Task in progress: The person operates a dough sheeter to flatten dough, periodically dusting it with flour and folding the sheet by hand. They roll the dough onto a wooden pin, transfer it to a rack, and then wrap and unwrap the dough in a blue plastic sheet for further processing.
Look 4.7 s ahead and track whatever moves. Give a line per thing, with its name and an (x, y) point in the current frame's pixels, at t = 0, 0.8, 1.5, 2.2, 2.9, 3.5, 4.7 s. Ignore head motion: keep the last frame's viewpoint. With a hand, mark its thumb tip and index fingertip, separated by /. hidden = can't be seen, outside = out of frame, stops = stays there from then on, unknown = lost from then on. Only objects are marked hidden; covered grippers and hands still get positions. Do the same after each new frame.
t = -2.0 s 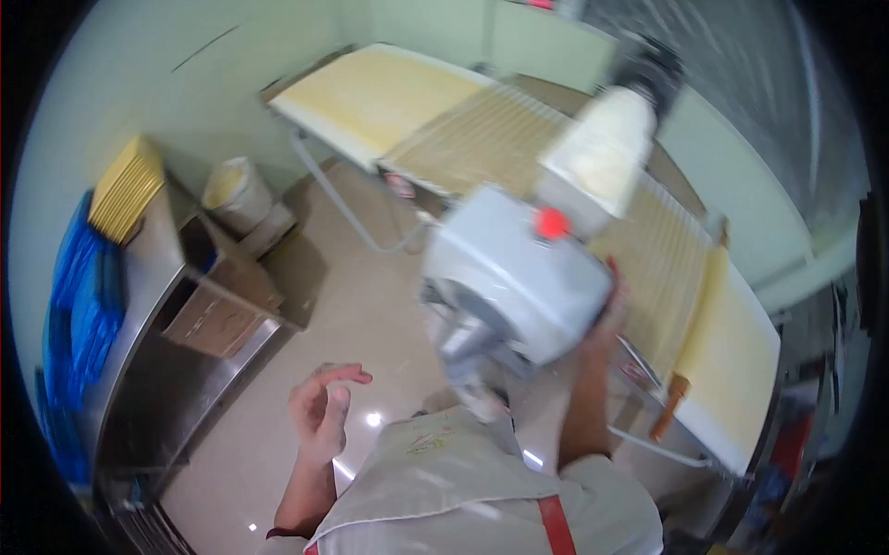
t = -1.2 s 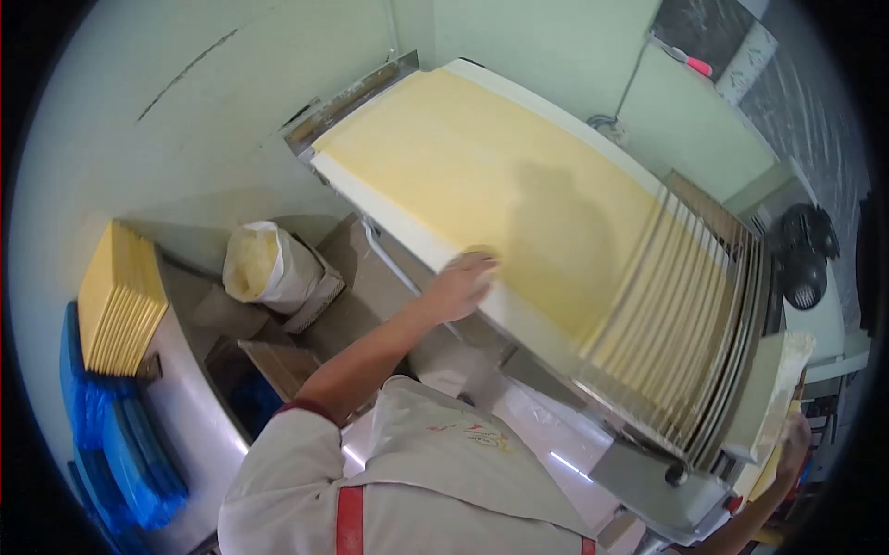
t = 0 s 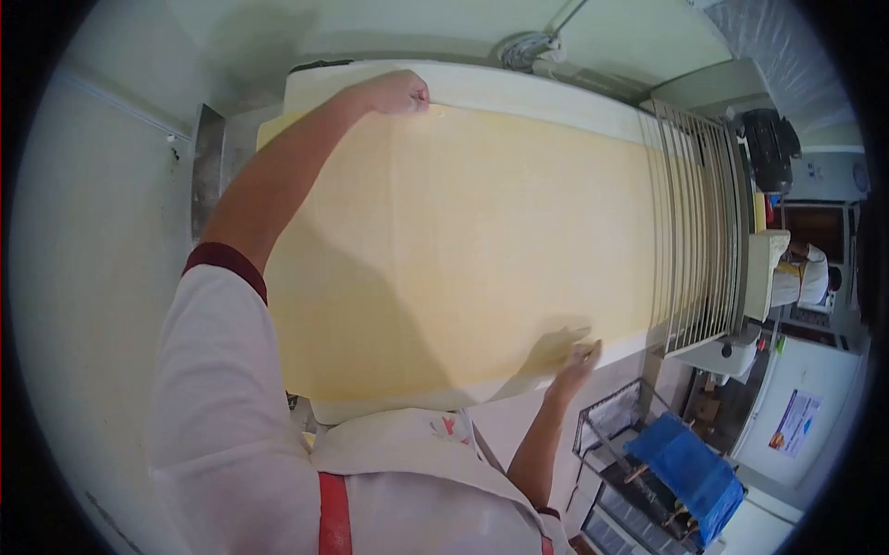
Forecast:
long thin dough sheet: (486, 250) (449, 245) (504, 243) (494, 238) (593, 232) (670, 247) (670, 247)
left hand: (425, 109)/(420, 107) (417, 100)/(414, 100) (395, 107)/(400, 108) (430, 119)/(428, 121) (523, 107)/(522, 98) (635, 183)/(641, 160) (765, 342)/(763, 329)
right hand: (585, 352)/(600, 347) (566, 351)/(575, 338) (538, 346)/(543, 333) (518, 358)/(529, 346) (598, 275)/(611, 262) (621, 393)/(625, 375) (738, 313)/(739, 310)

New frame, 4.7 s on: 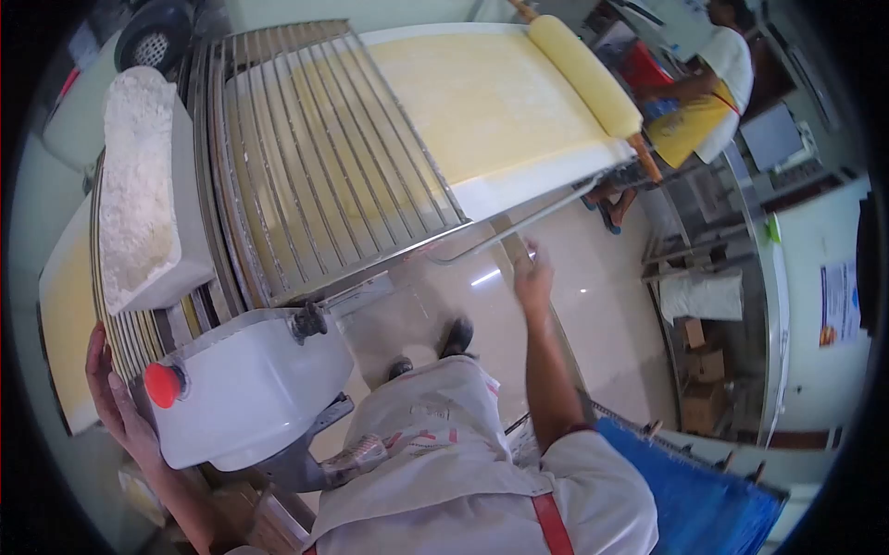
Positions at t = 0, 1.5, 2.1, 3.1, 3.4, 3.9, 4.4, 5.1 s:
long thin dough sheet: (479, 108) (560, 81) (508, 66) (697, 273) (744, 407) (697, 497) (656, 506) (652, 507)
wooden rolling pin: (586, 78) (573, 88) (504, 72) (706, 281) (743, 408) (691, 497) (653, 505) (651, 507)
left hand: (107, 373)/(98, 334) (618, 167)/(604, 165) (588, 181)/(583, 188) (726, 417)/(724, 408) (775, 394)/(771, 391) (743, 417)/(741, 415) (707, 438)/(705, 439) (706, 442)/(699, 441)
right hand: (518, 253)/(525, 241) (549, 39)/(550, 25) (491, 19)/(477, 23) outside (647, 513)/(638, 498) outside outside outside

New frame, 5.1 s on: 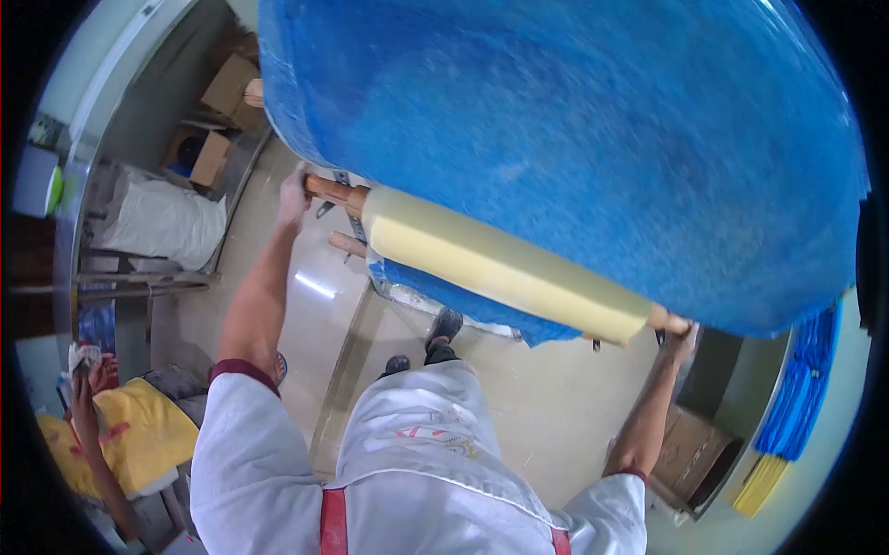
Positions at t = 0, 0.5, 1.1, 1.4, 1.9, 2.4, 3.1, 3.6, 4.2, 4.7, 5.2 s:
large blue plastic cover: (569, 146) (569, 146) (609, 225) (534, 232) (433, 170) stops
blue plastic wrapping sheet: (797, 405) (797, 405) (797, 405) (797, 405) (797, 405) (797, 405) (788, 418) (774, 426) (719, 430) (657, 491) (618, 548)
thick rectangular dough slab: hidden hidden hidden hidden hidden (792, 437) (795, 429) (782, 429) (724, 432) (661, 495) (617, 551)
left hand: (300, 166)/(309, 179) (238, 145)/(231, 134) (283, 425)/(304, 344) (323, 361)/(319, 336) (422, 433)/(413, 424) (609, 392)/(605, 387) (808, 387)/(811, 377) (792, 408)/(786, 401) (759, 407)/(750, 408) (711, 431)/(703, 427) (656, 545)/(647, 543)
right hand: (696, 327)/(691, 318) (738, 361)/(748, 353) (607, 495)/(643, 444) (541, 451)/(555, 442) (558, 488)/(563, 484) (655, 468)/(656, 465) (771, 458)/(769, 461) (771, 463)/(767, 458) (697, 475)/(687, 473) (614, 540)/(604, 536) outside

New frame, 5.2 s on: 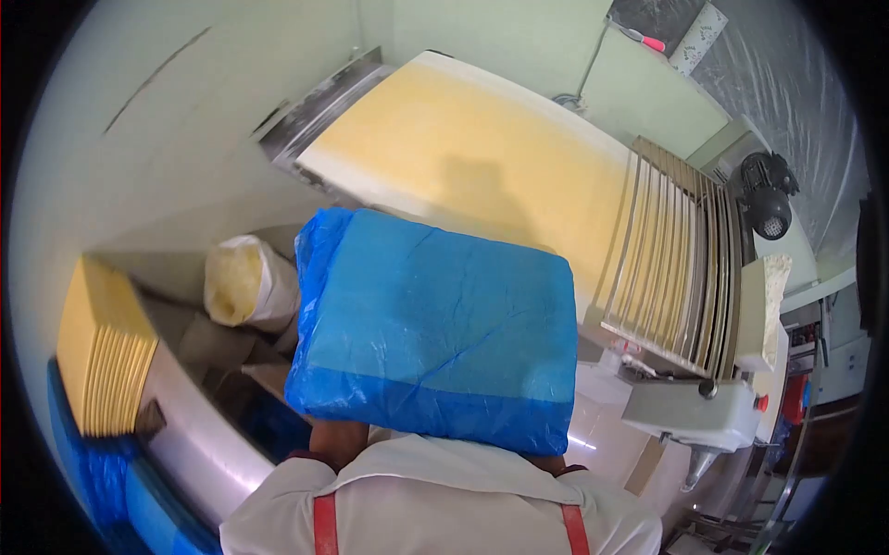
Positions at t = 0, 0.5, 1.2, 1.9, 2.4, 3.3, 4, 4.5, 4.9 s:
blue plastic wrapping sheet: (436, 330) (498, 169) (541, 95) (534, 110) (457, 259) (457, 259) (450, 223) (516, 134) (362, 95)
thick rectangular dough slab: (439, 325) (506, 168) (505, 174) (505, 174) (505, 174) (505, 174) (505, 174) (502, 189) (478, 94)
left hand: (351, 314)/(368, 315) (381, 139)/(405, 151) outside (375, 156)/(378, 151) (454, 131)/(454, 111) (418, 137)/(412, 111) (377, 114)/(377, 121) (429, 160)/(440, 165) (472, 35)/(484, 44)
right hand: (517, 338)/(499, 338) (596, 247)/(588, 249) (666, 35)/(660, 37) (595, 245)/(595, 250) (785, 338)/(784, 336) (560, 211)/(556, 208) (371, 140)/(380, 113) (483, 108)/(500, 98) (518, 28)/(530, 33)

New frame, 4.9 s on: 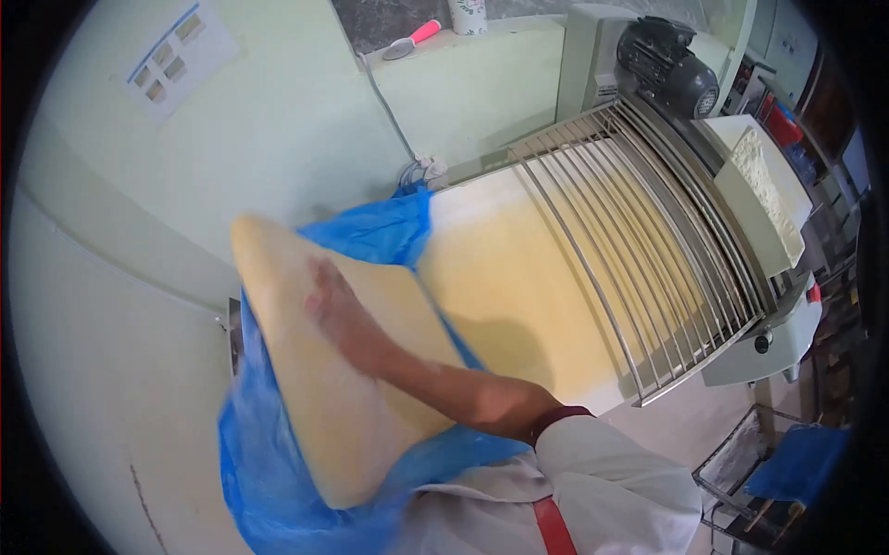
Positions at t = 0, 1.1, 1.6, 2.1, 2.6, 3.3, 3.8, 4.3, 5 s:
blue plastic wrapping sheet: (285, 444) (235, 451) (361, 528) outside outside stops
thick rectangular dough slab: (354, 361) (443, 309) stops
left hand: (278, 317)/(296, 296) (215, 521)/(211, 502) outside outside outside (573, 364)/(567, 323) (635, 430)/(638, 411) (795, 379)/(793, 367) (825, 287)/(830, 271)
right hand: (302, 304)/(316, 260) outside (316, 543)/(324, 543) (371, 532)/(373, 525) (378, 499)/(369, 483) (814, 258)/(806, 252) (803, 266)/(792, 266) (800, 264)/(787, 265) (809, 261)/(804, 258)

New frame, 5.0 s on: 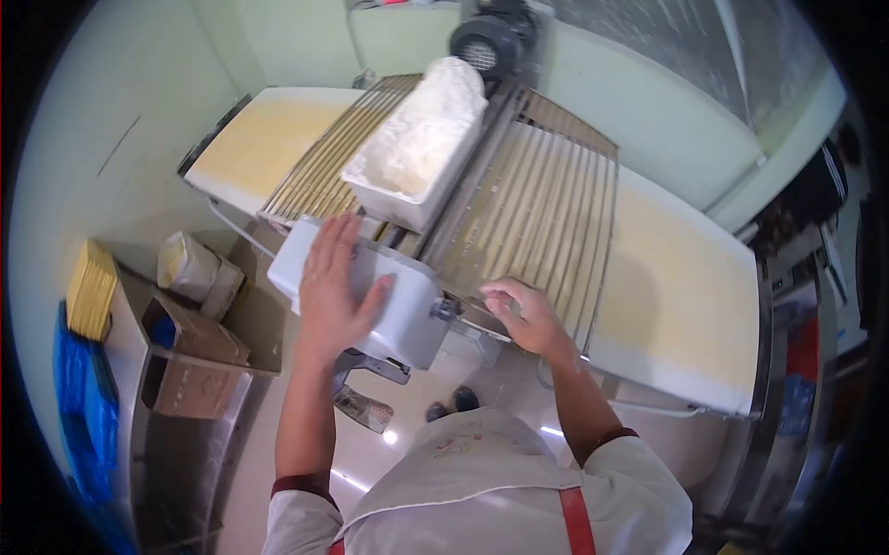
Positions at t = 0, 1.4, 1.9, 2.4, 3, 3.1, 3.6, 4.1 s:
thick rectangular dough slab: (290, 139) (290, 139) (681, 298) (704, 307) (725, 304) (723, 305) (712, 291) (714, 272)
left hand: (381, 278)/(358, 219) (374, 265)/(353, 233) (348, 258)/(330, 230) (688, 225)/(688, 210) (720, 263)/(707, 254) (720, 264)/(708, 255) (709, 248)/(699, 254) (700, 236)/(691, 236)
right hand: (494, 302)/(490, 290) (734, 367)/(737, 362) (738, 369)/(747, 374) (751, 357)/(757, 371) (758, 353)/(756, 355) (757, 354)/(756, 356) (752, 345)/(743, 343) (762, 302)/(759, 301)

